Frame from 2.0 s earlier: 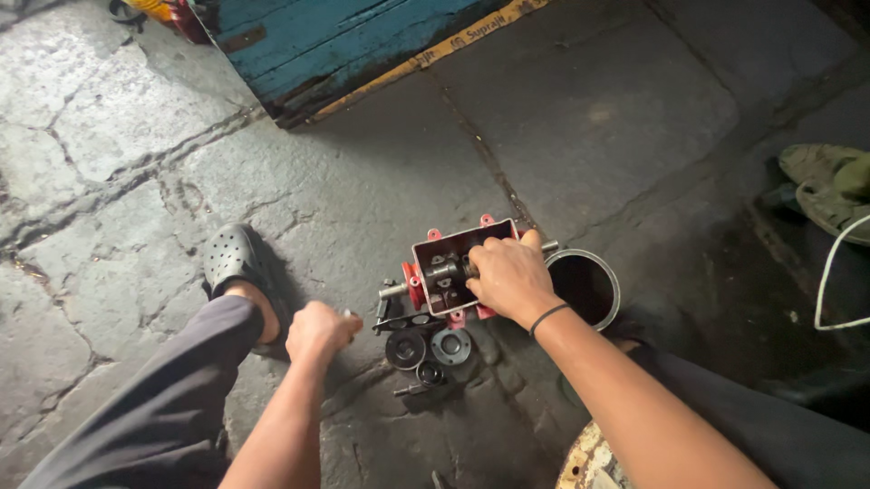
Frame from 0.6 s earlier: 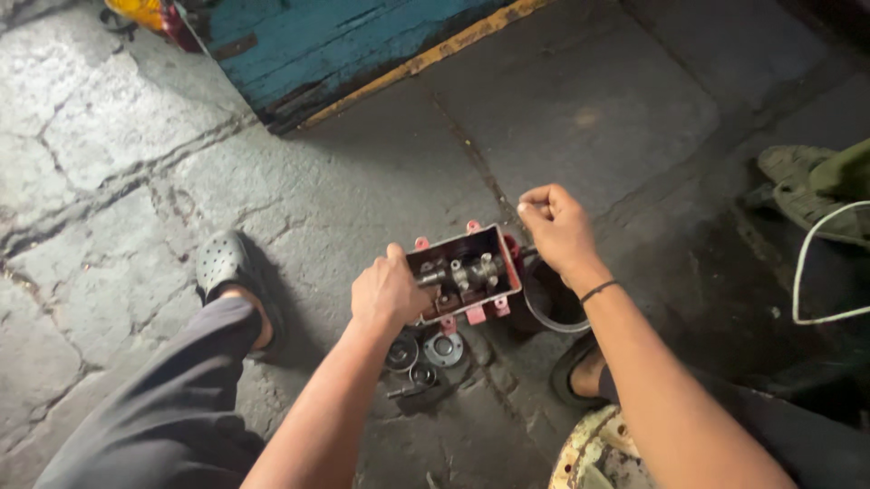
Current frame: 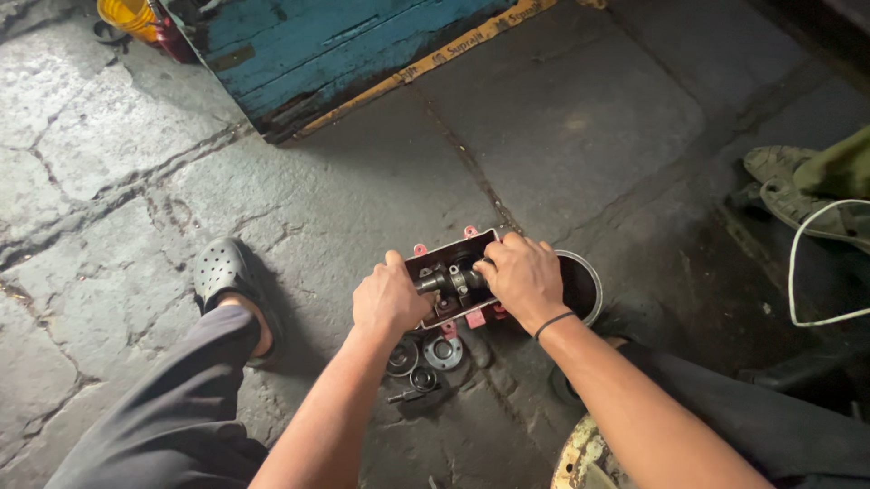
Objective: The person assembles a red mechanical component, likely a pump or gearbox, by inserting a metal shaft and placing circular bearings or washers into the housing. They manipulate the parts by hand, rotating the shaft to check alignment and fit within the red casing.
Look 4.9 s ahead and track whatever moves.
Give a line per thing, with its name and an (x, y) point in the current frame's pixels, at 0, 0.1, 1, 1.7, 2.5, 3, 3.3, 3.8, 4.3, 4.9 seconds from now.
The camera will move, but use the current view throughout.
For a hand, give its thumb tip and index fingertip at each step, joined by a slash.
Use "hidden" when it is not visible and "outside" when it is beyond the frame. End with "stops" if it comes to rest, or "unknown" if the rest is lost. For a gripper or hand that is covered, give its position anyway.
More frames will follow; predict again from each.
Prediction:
right hand: (475, 267)/(491, 262) (476, 266)/(490, 265) (477, 266)/(486, 257) (512, 229)/(511, 247) (490, 275)/(494, 276) (489, 279)/(496, 284) (490, 280)/(496, 283) (486, 289)/(503, 275) (500, 280)/(504, 276) (492, 279)/(496, 270)

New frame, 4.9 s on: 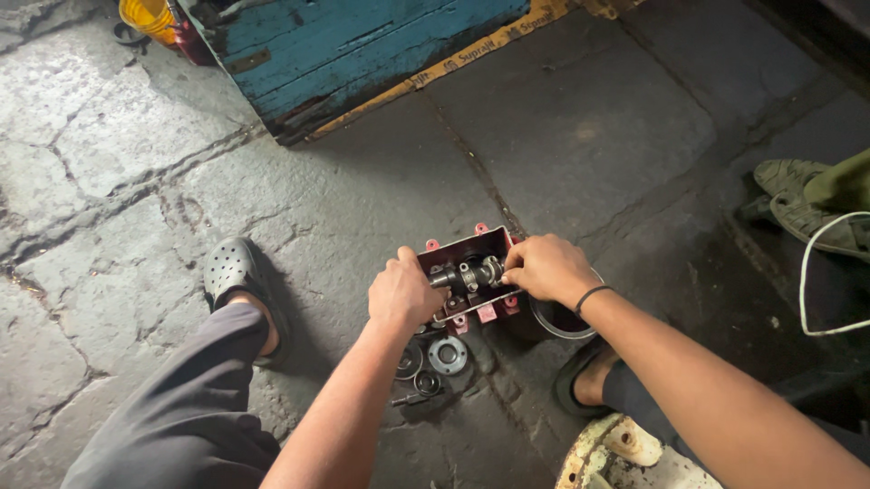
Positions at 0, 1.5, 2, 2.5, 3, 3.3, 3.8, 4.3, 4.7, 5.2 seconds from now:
small curved metal bearing shell: (495, 270) (447, 350) stops
small curved metal bearing shell: hidden hidden hidden hidden hidden hidden hidden hidden (480, 266) (500, 257)
left hand: (441, 292)/(409, 267) (442, 292)/(410, 267) (442, 286)/(407, 266) (376, 337)/(378, 349) (377, 286)/(385, 297) (390, 244)/(377, 258) (437, 256)/(411, 263) (441, 257)/(413, 263) stops
right hand: (505, 279)/(509, 271) (473, 340)/(464, 346) (459, 270)/(469, 259) (476, 271)/(479, 257) (475, 275)/(477, 262) (472, 281)/(475, 262) (466, 278)/(467, 257) (471, 286)/(477, 272) (478, 281)/(480, 263) (497, 268)/(503, 256)

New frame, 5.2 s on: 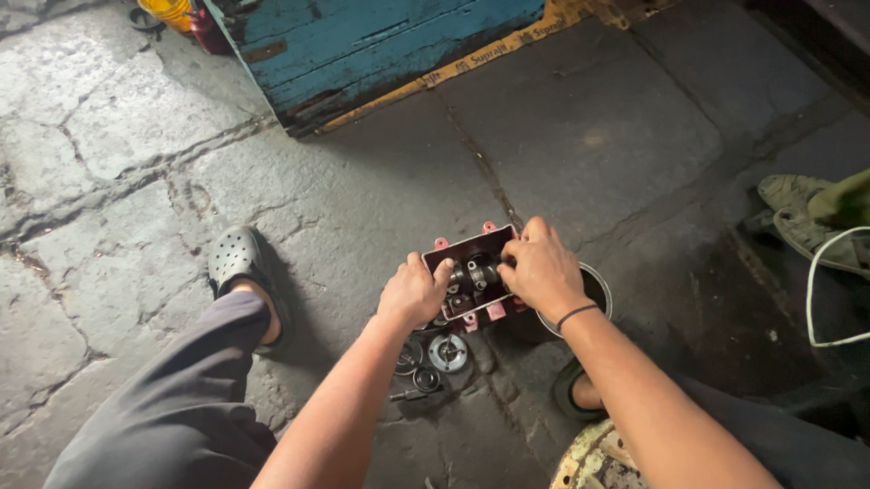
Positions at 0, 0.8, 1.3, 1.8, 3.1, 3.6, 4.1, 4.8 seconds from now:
small curved metal bearing shell: (504, 261) (451, 356) (447, 354) hidden hidden hidden hidden hidden
small curved metal bearing shell: hidden hidden hidden hidden hidden hidden (479, 274) (455, 355)
right hand: (501, 271)/(507, 260) (453, 374)/(460, 363) (472, 269)/(482, 264) (483, 278)/(486, 274) (484, 275)/(486, 272) (480, 281)/(484, 278) (483, 276)/(486, 272) (452, 369)/(460, 373)

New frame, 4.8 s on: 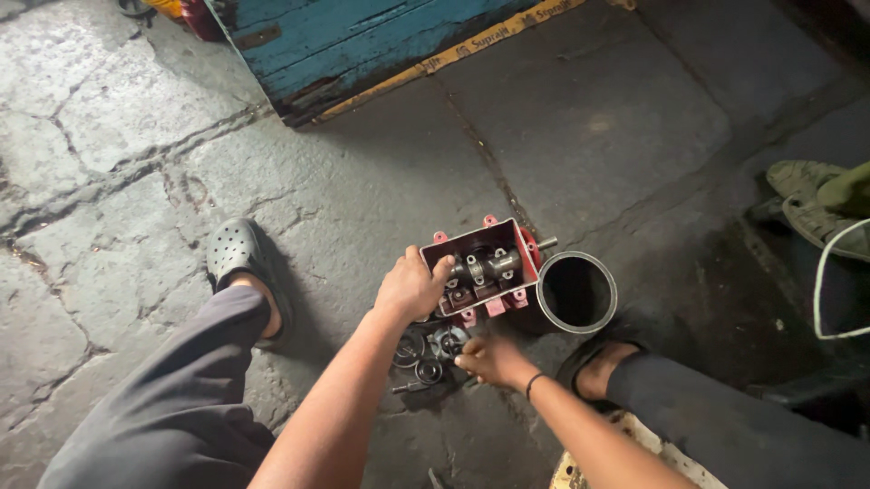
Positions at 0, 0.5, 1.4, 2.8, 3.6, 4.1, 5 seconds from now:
left hand: (450, 258)/(418, 259) (448, 258)/(415, 257) (448, 257)/(416, 257) (449, 255)/(417, 256) (440, 246)/(412, 253) (428, 239)/(423, 253) (433, 242)/(421, 255)
right hand: (456, 362)/(464, 365) (475, 270)/(488, 263) (455, 337)/(459, 333) (477, 272)/(475, 257) (452, 381)/(460, 349) (473, 254)/(474, 247) (436, 245)/(462, 268)

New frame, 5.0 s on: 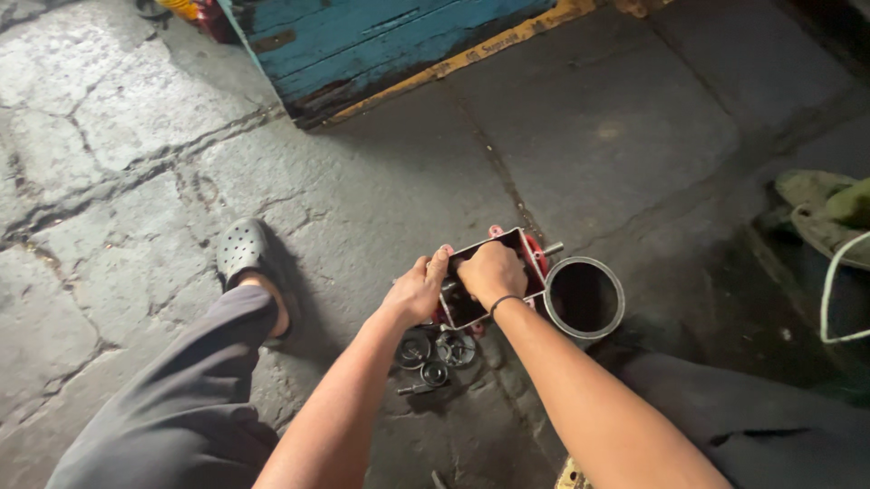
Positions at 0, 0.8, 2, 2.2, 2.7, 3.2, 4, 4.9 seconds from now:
red pump housing with crankshaft: (488, 278) (489, 275) (487, 277) (487, 274) (488, 276) (484, 274) (418, 200) (462, 272)
left hand: (444, 251)/(431, 263) (448, 247)/(434, 263) (449, 250)/(433, 266) (449, 248)/(436, 265) (447, 247)/(432, 260) (462, 268)/(428, 272) (383, 230)/(409, 244) (445, 308)/(488, 306)
right hand: (448, 254)/(472, 277) (507, 247)/(504, 261) (482, 233)/(480, 240) (487, 229)/(490, 237) (460, 404)/(462, 395) (493, 317)/(507, 330) (471, 287)/(484, 227) (535, 262)/(521, 236)

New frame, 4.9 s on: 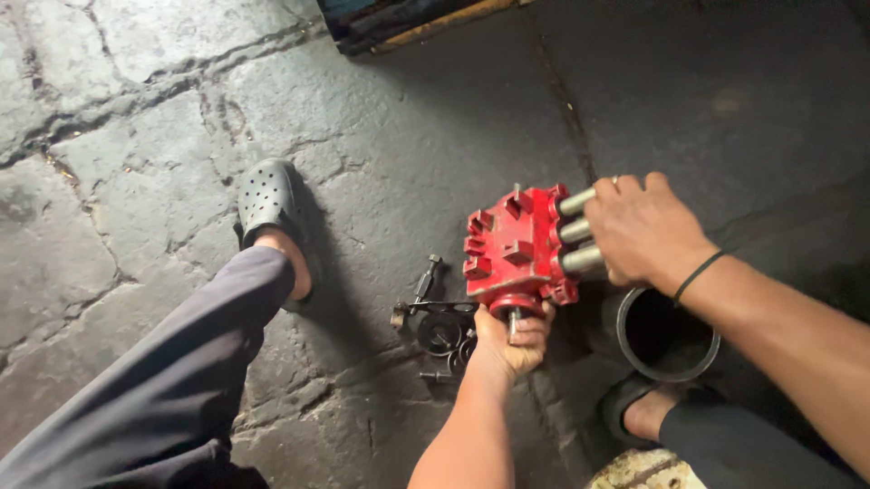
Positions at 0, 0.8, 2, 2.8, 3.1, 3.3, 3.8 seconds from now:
red pump housing with crankshaft: (519, 249) (527, 235) (529, 230) (513, 214) (570, 193) (631, 182) (774, 271)
left hand: (489, 282)/(542, 291) (459, 261)/(530, 279) (501, 279)/(521, 291) (496, 271)/(502, 277) (572, 257)/(510, 235) (637, 285)/(537, 214) (695, 337)/(634, 264)
right hand: (619, 255)/(607, 219) (632, 251)/(627, 210) (606, 269)/(613, 231) (618, 290)/(624, 233) (630, 274)/(662, 215) (624, 252)/(667, 210) (625, 270)/(645, 237)

